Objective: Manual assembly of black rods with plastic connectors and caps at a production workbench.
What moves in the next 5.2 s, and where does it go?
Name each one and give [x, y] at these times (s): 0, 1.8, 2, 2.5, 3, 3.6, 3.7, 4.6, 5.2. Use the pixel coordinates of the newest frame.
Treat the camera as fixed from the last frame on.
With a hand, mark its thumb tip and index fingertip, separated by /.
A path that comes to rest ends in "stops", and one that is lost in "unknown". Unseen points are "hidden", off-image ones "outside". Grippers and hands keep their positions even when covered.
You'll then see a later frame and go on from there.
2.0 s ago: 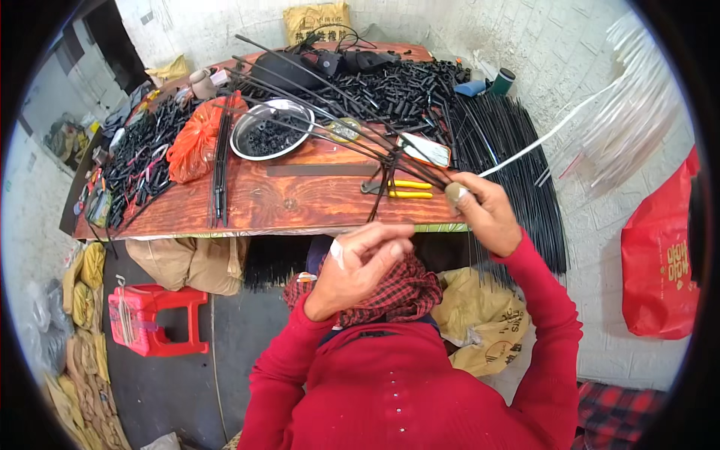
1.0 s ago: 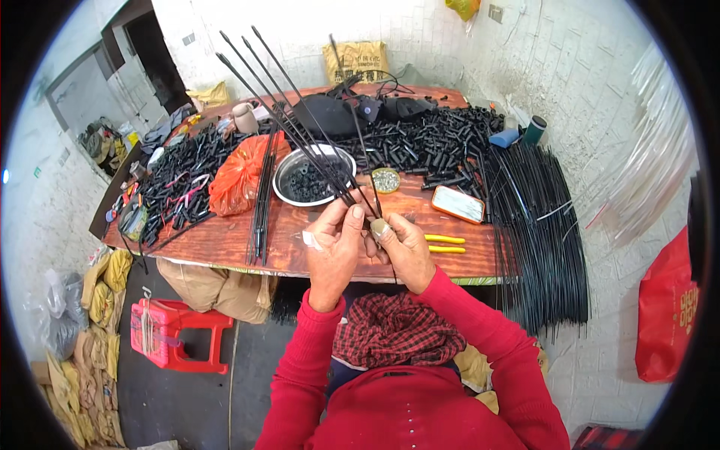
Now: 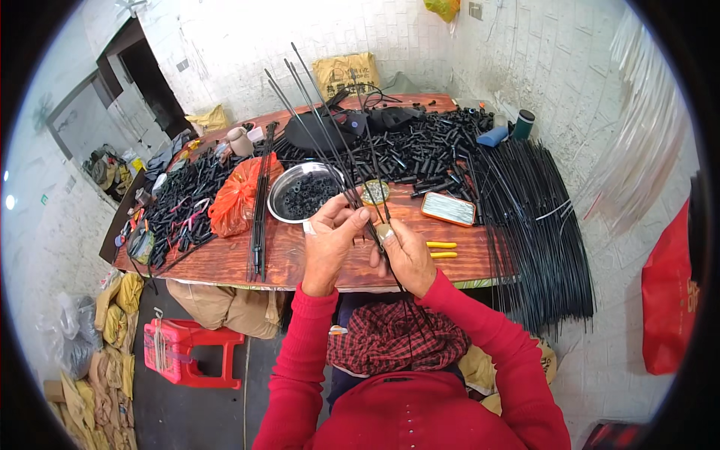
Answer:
bundle of black umbrella ribs: [360, 210] [376, 235] [377, 236] [382, 240] [381, 240] [383, 241] [383, 241] [365, 246] [370, 249]
left hand: [366, 211]/[363, 192] [372, 223]/[374, 215] [373, 224]/[375, 216] [377, 224]/[378, 221] [376, 228]/[378, 219] [379, 228]/[380, 223] [378, 229]/[379, 223] [357, 226]/[359, 217] [367, 233]/[367, 222]
right hand: [385, 229]/[370, 227] [404, 244]/[388, 256] [402, 247]/[390, 259] [403, 250]/[391, 258] [404, 252]/[389, 257] [407, 251]/[392, 259] [405, 251]/[390, 257] [464, 240]/[464, 239] [515, 209]/[520, 212]

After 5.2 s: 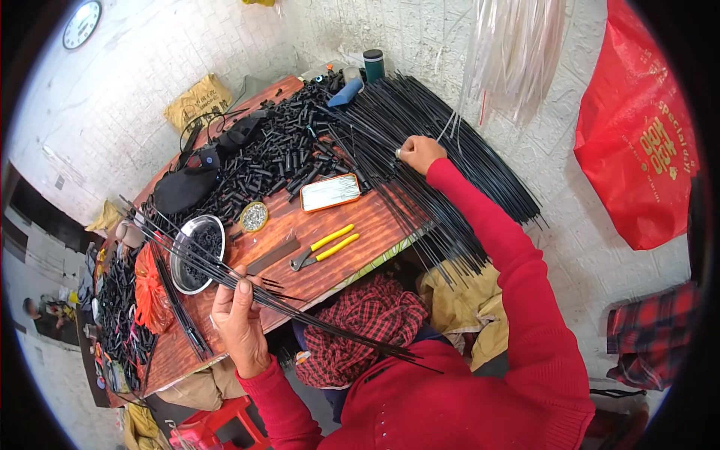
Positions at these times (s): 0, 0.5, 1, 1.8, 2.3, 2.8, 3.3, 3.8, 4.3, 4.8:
bundle of black umbrella ribs: [257, 292] [261, 293] [263, 293] [261, 297] [254, 289] [239, 313] [252, 297] [268, 301] [268, 297] [268, 293]
pair of black umbrella ribs: hidden hidden hidden hidden [342, 128] [299, 131] [281, 231] [292, 276] [292, 284] [281, 266]
left hand: [242, 282]/[240, 267] [241, 282]/[240, 268] [244, 283]/[242, 268] [243, 284]/[241, 271] [247, 283]/[245, 266] [231, 310]/[231, 293] [244, 292]/[245, 279] [255, 292]/[258, 279] [254, 287]/[259, 278] [271, 291]/[272, 272]
right hand: [399, 152]/[407, 153] [421, 150]/[424, 148] [424, 150]/[434, 146] [431, 132]/[437, 137] [368, 138]/[351, 155] [296, 153]/[285, 157] [309, 234]/[305, 252] [322, 294]/[320, 299] [318, 300]/[320, 305] [300, 275]/[302, 281]

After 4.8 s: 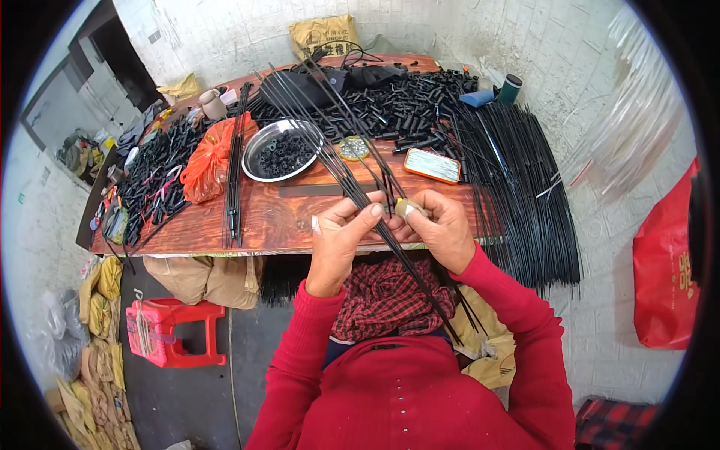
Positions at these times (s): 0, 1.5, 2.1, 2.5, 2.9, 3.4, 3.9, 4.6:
bundle of black umbrella ribs: [367, 207] [397, 231] [389, 253] [389, 246] [393, 261] [389, 273] [391, 277] [388, 286]
left hand: [375, 206]/[379, 193] [404, 235]/[409, 230] [386, 243]/[387, 208] [386, 245]/[385, 209] [377, 266]/[382, 272] [386, 270]/[388, 277] [386, 274]/[389, 277] [384, 283]/[389, 280]
right hand: [406, 207]/[402, 214] [420, 251]/[419, 259] [412, 265]/[411, 278] [404, 257]/[405, 267] [403, 274]/[405, 278] [403, 284]/[400, 292] [406, 283]/[401, 294] [406, 289]/[398, 299]

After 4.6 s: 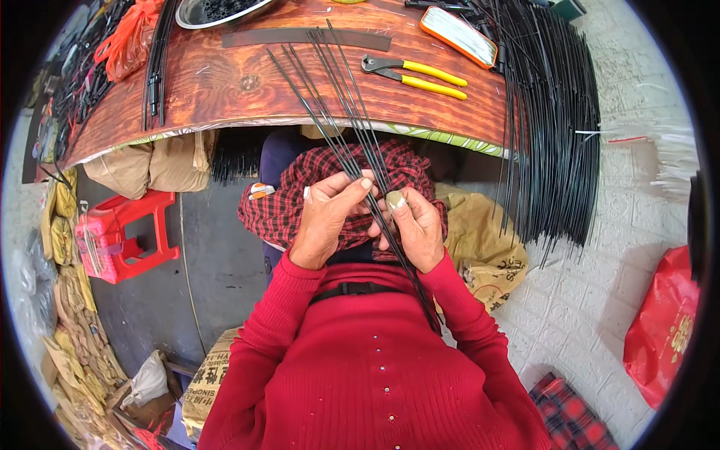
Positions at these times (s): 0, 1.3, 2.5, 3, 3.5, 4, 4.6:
bundle of black umbrella ribs: [370, 186] [371, 188] [382, 183] [424, 126] [398, 113] [453, 76] [318, 66]
left hand: [365, 180]/[372, 176] [371, 179]/[374, 179] [380, 202]/[406, 182] [377, 198]/[396, 175] [375, 163]/[395, 144] [351, 95]/[391, 72] [323, 29]/[336, 24]
right hand: [396, 196]/[381, 205] [395, 193]/[379, 201] [401, 205]/[381, 224] [472, 156]/[410, 191] [459, 139]/[386, 183] [474, 108]/[389, 146] [328, 116]/[307, 129]

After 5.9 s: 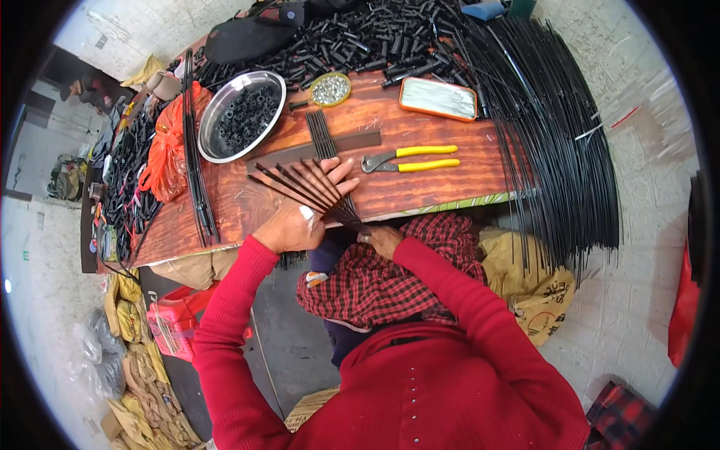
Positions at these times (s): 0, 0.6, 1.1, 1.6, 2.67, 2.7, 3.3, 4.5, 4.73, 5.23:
bundle of black umbrella ribs: [342, 208] [345, 209] [333, 196] [316, 190] [313, 189] [312, 188] [312, 187] [311, 192] [310, 189] [313, 195]
thin silver wire: hidden hidden hidden hidden hidden hidden hidden [358, 192] [344, 191] [341, 185]
left hand: [327, 215]/[356, 178] [357, 223]/[361, 174] [359, 221]/[358, 170] [324, 231]/[324, 181] [327, 216]/[331, 199] [325, 215]/[330, 199] [325, 214]/[331, 195] [331, 213]/[336, 193] stops
right hand: [362, 238]/[361, 236] [370, 241]/[371, 232] [331, 235]/[319, 215] [323, 224]/[314, 204] [434, 92]/[440, 90] [434, 90]/[439, 89] [419, 83]/[408, 77] [388, 196]/[360, 187] [388, 196]/[349, 187] [380, 189]/[348, 178]

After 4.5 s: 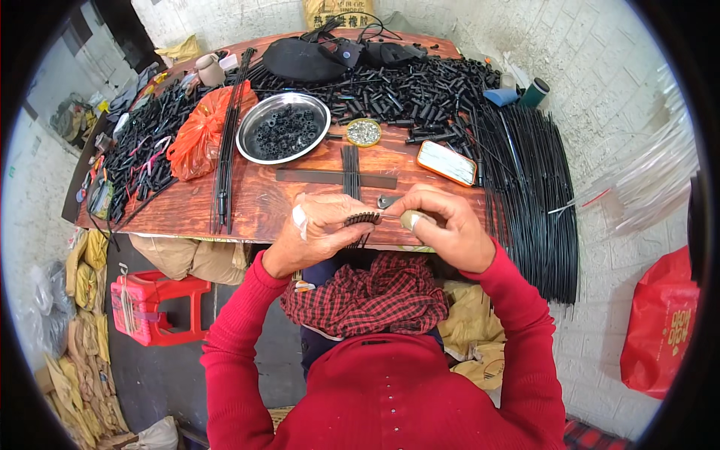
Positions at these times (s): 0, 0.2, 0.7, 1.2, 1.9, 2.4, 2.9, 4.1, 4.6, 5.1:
bundle of black umbrella ribs: [354, 208] [354, 206] [356, 211] [356, 210] [353, 202] [350, 178] [348, 177] [346, 231] stops
thin silver wire: [393, 216] [386, 212] [384, 208] [371, 207] [345, 215] [316, 233] [321, 212] [356, 305] [360, 314] [362, 316]
left hand: [365, 228]/[374, 214] [367, 229]/[375, 214] [369, 230]/[377, 213] [367, 232]/[371, 214] [374, 254]/[380, 229] [359, 236]/[362, 200] [352, 221]/[358, 190] [362, 247]/[355, 201] stops
right hand: [413, 224]/[395, 213] [413, 223]/[394, 210] [409, 217]/[393, 203] [398, 216]/[376, 195] [362, 226]/[357, 208] [338, 243]/[327, 224] [324, 236]/[326, 210] [400, 153]/[384, 142] [386, 156]/[362, 149] [379, 149]/[362, 144]

